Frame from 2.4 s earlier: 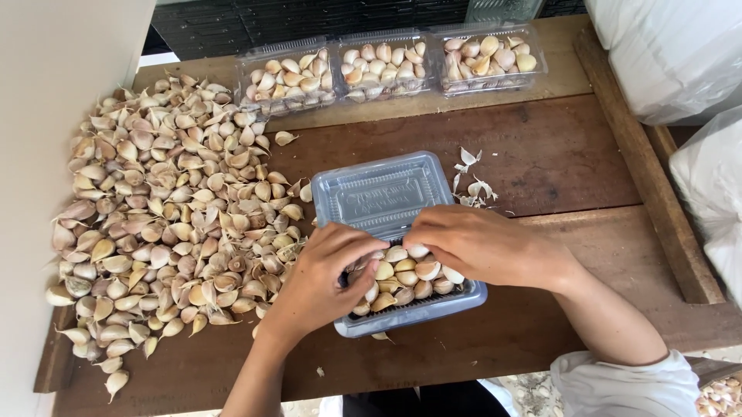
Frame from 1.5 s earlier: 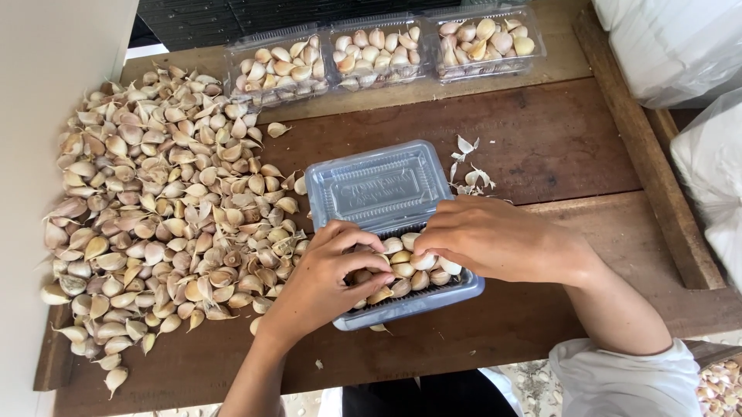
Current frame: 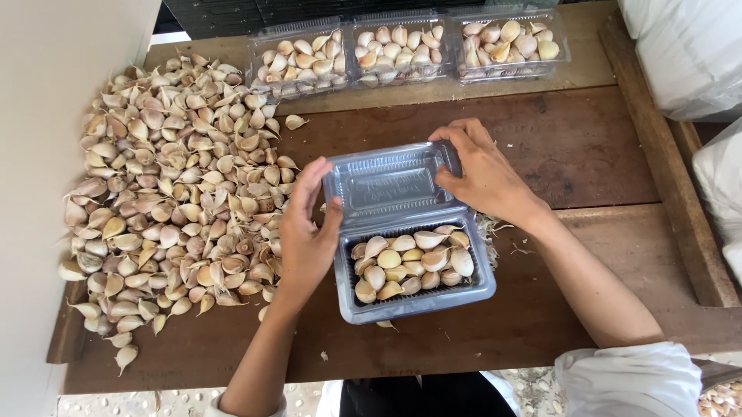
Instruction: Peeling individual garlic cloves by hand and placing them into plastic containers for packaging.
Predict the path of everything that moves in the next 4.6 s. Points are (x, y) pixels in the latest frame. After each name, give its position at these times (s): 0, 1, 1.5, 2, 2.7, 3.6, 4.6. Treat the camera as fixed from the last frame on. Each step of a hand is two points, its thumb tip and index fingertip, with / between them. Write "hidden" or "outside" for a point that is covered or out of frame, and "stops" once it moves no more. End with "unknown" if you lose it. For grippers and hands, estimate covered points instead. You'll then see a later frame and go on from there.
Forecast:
clear clamshell container of garlic: (412, 262) (413, 260) (413, 260) (418, 260) (418, 263) (505, 194) (548, 176)
left hand: (339, 194)/(326, 159) (331, 196)/(335, 201) (308, 209)/(332, 214) (333, 218)/(358, 214) (367, 272)/(344, 217) (466, 153)/(456, 112) (467, 2)/(440, 29)
right hand: (443, 178)/(434, 143) (465, 169)/(458, 109) (455, 207)/(455, 208) (474, 232)/(454, 200) (482, 273)/(473, 200) (545, 197)/(530, 172) (608, 184)/(567, 179)

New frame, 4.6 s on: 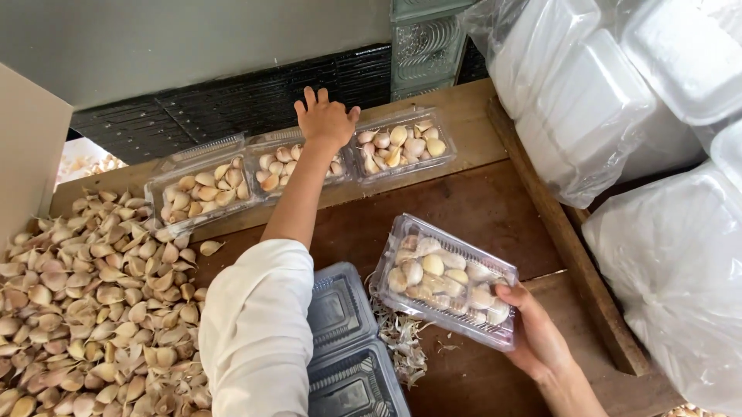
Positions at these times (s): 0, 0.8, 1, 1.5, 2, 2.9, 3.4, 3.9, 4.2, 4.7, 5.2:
clear clamshell container of garlic: (448, 281) (443, 290) (443, 291) (442, 293) (443, 297) (449, 287) (459, 210) (409, 138) (408, 133) (402, 136) (395, 141)
left hand: (358, 106)/(341, 128) (358, 99)/(333, 113) (360, 95)/(336, 112) (349, 120)/(335, 112) (364, 109)/(333, 112) (336, 47)/(349, 78) (370, 124)/(382, 146) (361, 139)/(355, 138) (367, 143)/(362, 142) (360, 162)/(341, 151) (166, 374)/(193, 317)
right hand: (497, 289)/(468, 276) (493, 297)/(478, 273) (493, 298)/(480, 275) (492, 300)/(481, 277) (493, 304)/(482, 280) (500, 299)/(482, 273) (499, 203)/(488, 196) (442, 115)/(452, 116) (449, 122)/(450, 124) (454, 137)/(457, 131) (425, 197)/(418, 180)

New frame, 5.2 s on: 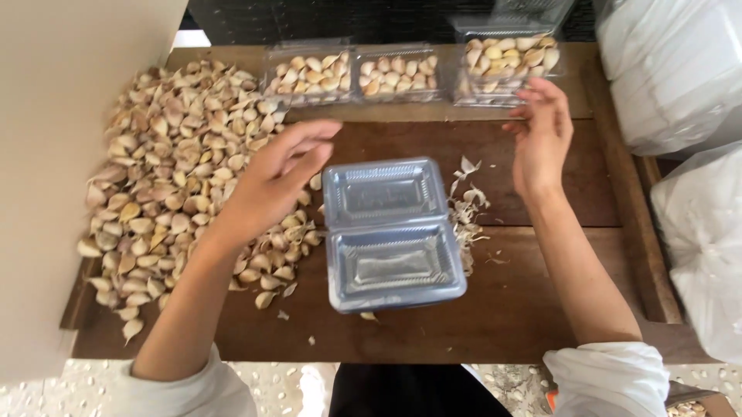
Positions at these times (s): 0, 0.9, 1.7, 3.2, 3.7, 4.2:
left hand: (327, 147)/(339, 125) (265, 209)/(269, 186) (261, 226)/(269, 207) (205, 202)/(211, 189) (214, 203)/(218, 195) (236, 200)/(251, 195)
right hand: (536, 96)/(532, 81) (289, 224)/(277, 218) (300, 205)/(297, 208) (276, 195)/(264, 200) (264, 214)/(261, 212) (267, 197)/(260, 196)

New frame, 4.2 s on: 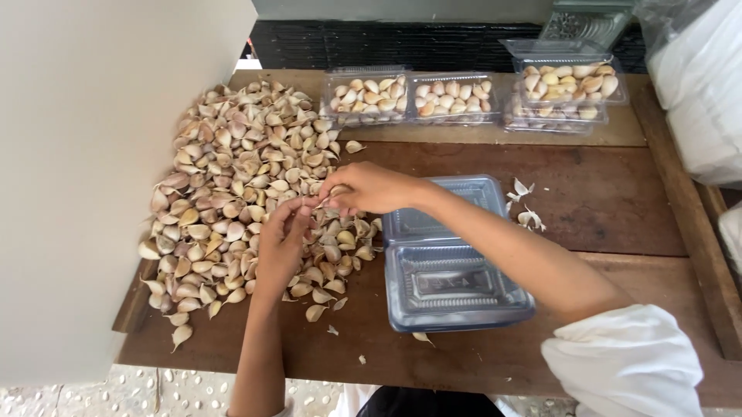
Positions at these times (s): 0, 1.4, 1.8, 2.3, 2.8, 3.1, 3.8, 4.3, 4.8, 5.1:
pinkish garlic clove: (311, 205) (413, 224) (413, 228) (412, 233) (418, 227) (416, 231) (422, 235) (419, 242) stops
cream-colored garlic clove: (339, 191) (451, 225) (443, 236) (432, 250) (463, 234) (465, 235) (462, 250) (463, 252) stops
left hand: (304, 207)/(316, 203) (413, 220)/(420, 214) (399, 212)/(414, 213) (399, 223)/(419, 205) (415, 237)/(429, 220) (415, 235)/(418, 227) (413, 234)/(420, 231) (412, 242)/(416, 238) stops
right hand: (334, 205)/(325, 205) (437, 234)/(416, 204) (435, 236)/(413, 212) (411, 261)/(408, 219) (439, 237)/(428, 215) (441, 235)/(429, 216) (436, 242)/(424, 222) (437, 246)/(422, 225) (436, 249)/(423, 240) (437, 249)/(427, 242)

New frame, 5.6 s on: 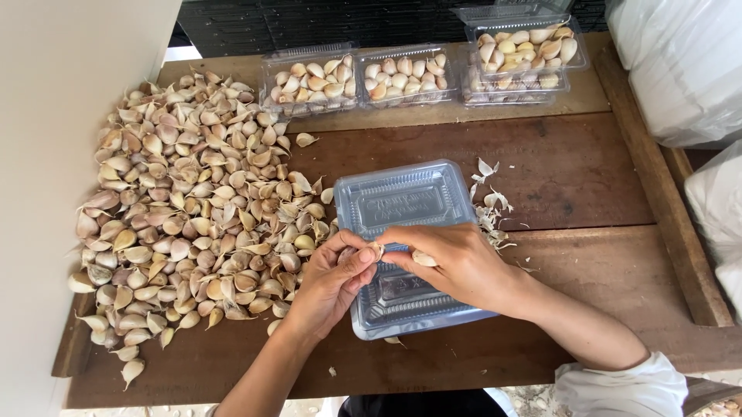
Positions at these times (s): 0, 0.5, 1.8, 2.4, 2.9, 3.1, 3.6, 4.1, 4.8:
pinkish garlic clove: (373, 251) (374, 255) (365, 252) (367, 247) (375, 242) (367, 235) (371, 232) (371, 230) (408, 247)
cream-colored garlic clove: (423, 258) (428, 263) (495, 202) (496, 211) (503, 210) (500, 217) (495, 235) (495, 242) (482, 239)
left hand: (369, 252)/(368, 250) (370, 254)/(367, 251) (355, 242)/(370, 233) (366, 251)/(380, 224) (375, 248)/(386, 221) (368, 240)/(378, 215) (374, 236)/(385, 215) (373, 234)/(384, 212) (414, 257)/(425, 241)
right hand: (396, 257)/(376, 239) (399, 253)/(378, 246) (490, 208)/(498, 211) (492, 216)/(485, 217) (500, 217)/(501, 224) (498, 226)/(503, 231) (496, 242)/(513, 253) (500, 250)/(514, 256) (471, 250)/(466, 245)

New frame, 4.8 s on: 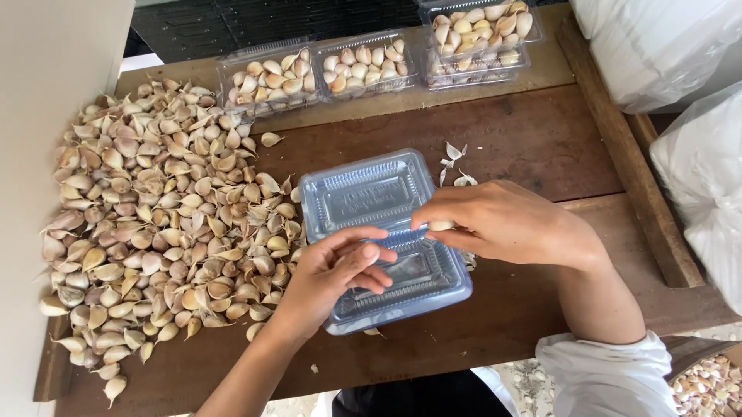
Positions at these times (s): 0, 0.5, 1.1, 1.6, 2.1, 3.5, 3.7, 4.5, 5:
pinkish garlic clove: (368, 240) (397, 252) (375, 252) (372, 250) (386, 256) (397, 269) (415, 267) (401, 254) hidden
cream-colored garlic clove: (439, 225) (431, 235) (415, 242) (418, 243) (424, 241) (425, 255) (428, 255) (415, 251) (414, 249)
left hand: (372, 250)/(387, 232) (408, 256)/(421, 238) (409, 249)/(419, 236) (407, 250)/(410, 231) (392, 263)/(402, 239) (383, 255)/(404, 258) (386, 255)/(407, 255) (406, 272)/(409, 256) (391, 259)/(403, 244)
right hand: (430, 237)/(425, 232) (429, 244)/(414, 240) (424, 252)/(404, 245) (422, 253)/(403, 244) (427, 251)/(417, 242) (430, 269)/(433, 252) (439, 255)/(436, 248) (425, 251)/(431, 245) (427, 244)/(431, 239)

